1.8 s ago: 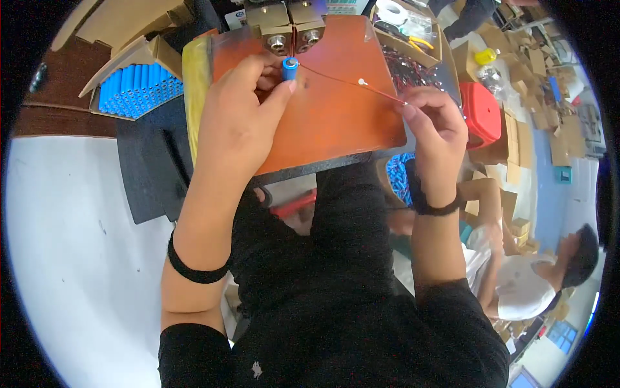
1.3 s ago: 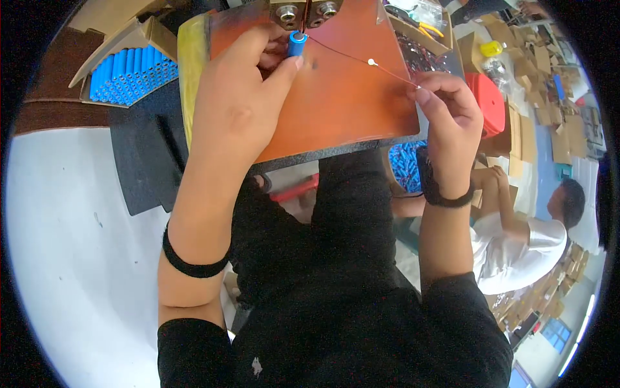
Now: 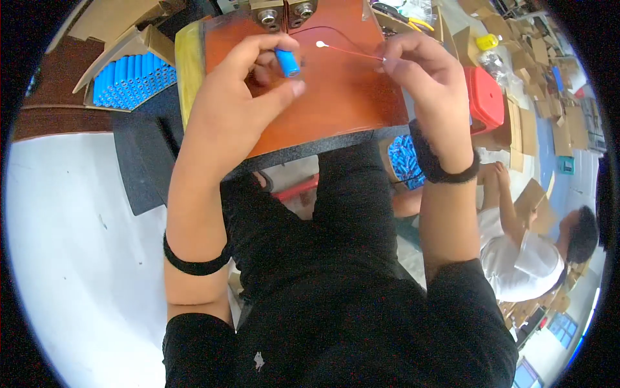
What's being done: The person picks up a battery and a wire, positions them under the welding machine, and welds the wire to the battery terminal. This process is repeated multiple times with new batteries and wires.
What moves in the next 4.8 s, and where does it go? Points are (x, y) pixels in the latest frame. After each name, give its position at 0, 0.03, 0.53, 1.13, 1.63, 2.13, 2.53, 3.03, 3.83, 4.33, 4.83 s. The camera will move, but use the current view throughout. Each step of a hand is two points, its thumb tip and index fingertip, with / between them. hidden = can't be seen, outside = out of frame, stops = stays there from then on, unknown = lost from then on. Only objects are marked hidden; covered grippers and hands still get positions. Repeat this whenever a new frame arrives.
blue cylindrical battery: (287, 62) (287, 63) (282, 41) (283, 40) (446, 131) hidden hidden hidden hidden hidden hidden
red and black wire lead: (355, 50) (352, 49) (327, 34) (325, 33) (469, 138) hidden hidden hidden hidden hidden hidden
blue cylindrical battery: hidden hidden hidden hidden hidden hidden (128, 83) (228, 112) (282, 53) (285, 47) (287, 45)
left hand: (294, 68)/(287, 52) (293, 68)/(287, 51) (282, 54)/(273, 44) (285, 53)/(272, 53) (191, 72)/(183, 68) (149, 75)/(142, 59) (129, 87)/(124, 69) (216, 121)/(218, 99) (286, 72)/(269, 49) (287, 63)/(268, 40) (285, 63)/(272, 45)
right hand: (391, 66)/(386, 61) (389, 63)/(384, 59) (364, 33)/(366, 45) (357, 32)/(362, 43) (489, 137)/(486, 137) (465, 141)/(470, 132) (407, 84)/(410, 79) (457, 72)/(458, 70) (400, 88)/(398, 86) (403, 85)/(400, 84) (405, 84)/(397, 80)

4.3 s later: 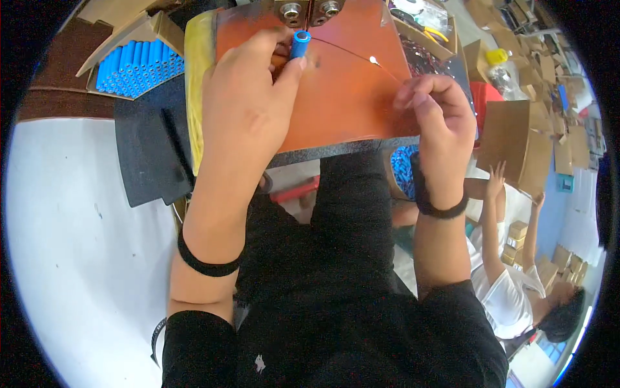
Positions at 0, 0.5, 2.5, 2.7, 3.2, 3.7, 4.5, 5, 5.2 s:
blue cylindrical battery: (299, 46) (302, 44) (387, 114) hidden hidden hidden hidden hidden hidden
red and black wire lead: (371, 60) (370, 55) (415, 107) hidden hidden hidden hidden hidden hidden
blue cylindrical battery: hidden hidden hidden hidden hidden (149, 87) (301, 50) stops
red and black wire lead: hidden hidden hidden hidden hidden (442, 108) (399, 76) (369, 84) (365, 82)
left hand: (300, 62)/(282, 37) (299, 62)/(286, 42) (306, 99)/(297, 76) (166, 65)/(160, 50) (140, 69)/(143, 49) (141, 109)/(140, 83) (305, 65)/(292, 43) (299, 61)/(287, 48) (302, 64)/(287, 48)
right hand: (418, 94)/(414, 93) (419, 94)/(412, 89) (447, 103)/(457, 81) (488, 171)/(496, 159) (459, 165)/(465, 156) (447, 124)/(450, 123) (430, 130)/(429, 122) (413, 121)/(408, 117) (409, 120)/(404, 116)

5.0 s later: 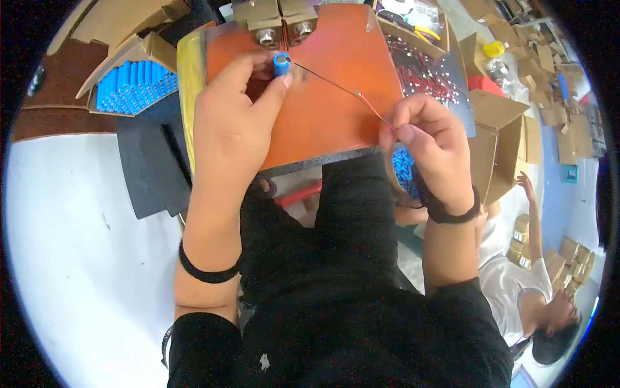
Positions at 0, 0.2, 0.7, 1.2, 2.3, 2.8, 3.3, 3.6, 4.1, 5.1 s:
blue cylindrical battery: (281, 65) (283, 65) (244, 94) (265, 257) (244, 184) (283, 73) (285, 60) (287, 60) (280, 115) (290, 57)
red and black wire lead: (355, 94) (350, 92) (355, 183) (353, 261) hidden (358, 71) (343, 62) (343, 64) (342, 99) (307, 43)
left hand: (285, 76)/(274, 62) (288, 78)/(274, 62) (255, 91)/(255, 83) (290, 256)/(298, 244) (262, 187)/(257, 157) (296, 89)/(290, 63) (300, 75)/(287, 59) (294, 74)/(283, 58) (286, 120)/(279, 91) (289, 75)/(279, 64)
right hand: (399, 128)/(395, 124) (395, 127)/(391, 123) (409, 174)/(403, 175) (380, 267)/(376, 266) (425, 159)/(419, 159) (387, 79)/(383, 82) (382, 72)/(380, 75) (380, 72)/(379, 75) (386, 84)/(388, 37) (334, 38)/(347, 9)

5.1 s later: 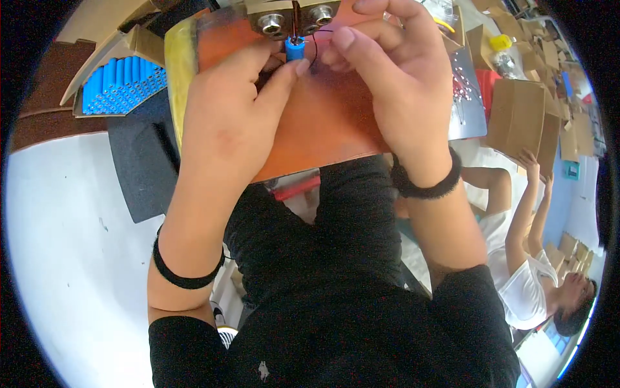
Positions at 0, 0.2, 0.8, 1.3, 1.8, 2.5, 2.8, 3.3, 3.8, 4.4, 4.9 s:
blue cylindrical battery: (294, 49) (289, 53) (309, 66) hidden hidden hidden hidden hidden hidden hidden hidden
red and black wire lead: (319, 34) (313, 37) (332, 40) hidden hidden hidden hidden hidden hidden hidden hidden
blue cylindrical battery: hidden hidden hidden hidden hidden (237, 76) (256, 63) (258, 79) (289, 56) (286, 66) (282, 64)
red and black wire lead: hidden hidden hidden hidden hidden hidden hidden hidden (394, 61) (369, 96) (359, 96)
left hand: (294, 71)/(282, 57) (294, 70)/(280, 54) (317, 88)/(299, 62) (137, 83)/(127, 63) (142, 61)/(134, 49) (228, 87)/(224, 65) (253, 78)/(253, 52) (264, 84)/(251, 61) (293, 73)/(278, 51) (293, 87)/(273, 66) (291, 82)/(270, 59)
right hand: (353, 30)/outside (343, 25)/outside (350, 42)/(355, 12) (472, 152)/(476, 144) (434, 173)/(441, 161) (415, 88)/(422, 80) (417, 70)/(421, 71) (493, 26)/(492, 31) (453, 94)/(451, 90) (418, 123)/(433, 118) (405, 129)/(424, 120)

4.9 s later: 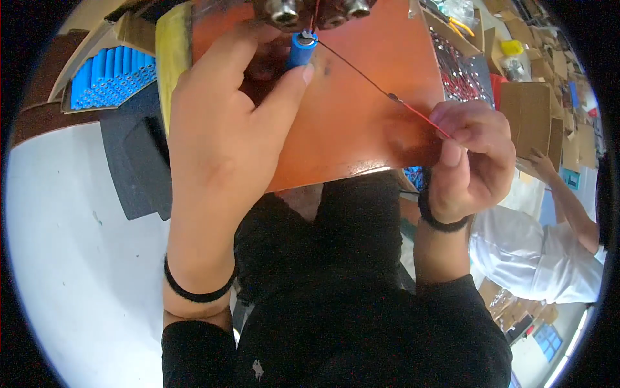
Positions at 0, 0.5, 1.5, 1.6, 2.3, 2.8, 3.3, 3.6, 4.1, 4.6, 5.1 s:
blue cylindrical battery: (301, 50) (275, 78) (306, 47) (309, 47) (315, 30) (312, 31) (318, 30) (318, 28) (329, 42) (500, 190) hidden
red and black wire lead: (390, 97) (386, 82) (371, 43) (370, 38) (365, 24) (374, 29) (375, 29) (380, 32) (373, 34) (517, 188) hidden
left hand: (311, 73)/(286, 44) (286, 94)/(266, 78) (318, 66)/(308, 44) (321, 64)/(310, 43) (331, 47)/(310, 26) (333, 48)/(300, 33) (341, 42)/(313, 38) (337, 45)/(297, 41) (345, 64)/(314, 46) (143, 66)/(134, 44) (136, 70)/(135, 45)
right hand: (442, 141)/(462, 133) (408, 136)/(421, 135) (412, 63)/(408, 56) (417, 51)/(410, 50) (412, 37)/(400, 29) (461, 90)/(447, 83) (418, 38)/(413, 46) (454, 67)/(436, 63) (421, 46)/(407, 44) (525, 186)/(519, 181) (468, 161)/(472, 151)

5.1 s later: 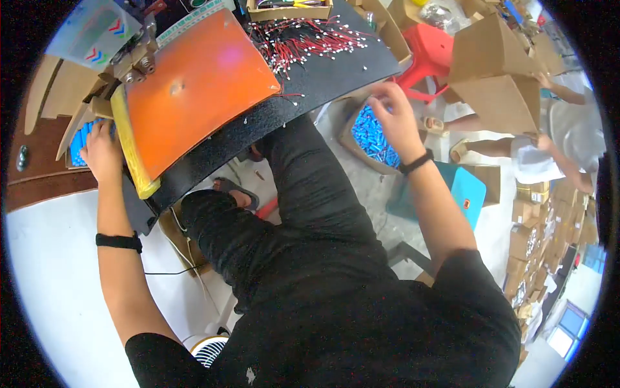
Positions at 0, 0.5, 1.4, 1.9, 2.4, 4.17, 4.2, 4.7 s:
blue cylindrical battery: hidden (90, 158) (153, 105) (173, 85) (178, 77) (173, 77) (177, 73) (187, 83)
red and black wire lead: hidden (312, 82) (261, 67) (223, 60) (224, 58) (183, 68) (185, 66) (196, 68)
left hand: (109, 137)/(105, 120) (89, 165)/(83, 152) (156, 113)/(147, 99) (180, 94)/(168, 83) (181, 90)/(166, 80) (179, 86)/(167, 78) (180, 85)/(170, 81) (192, 96)/(182, 87)
right hand: (370, 102)/(371, 93) (342, 80)/(344, 75) outside (269, 56)/(269, 58) (262, 53)/(261, 53) (197, 56)/(208, 64) (199, 55)/(210, 62) (207, 60)/(218, 68)

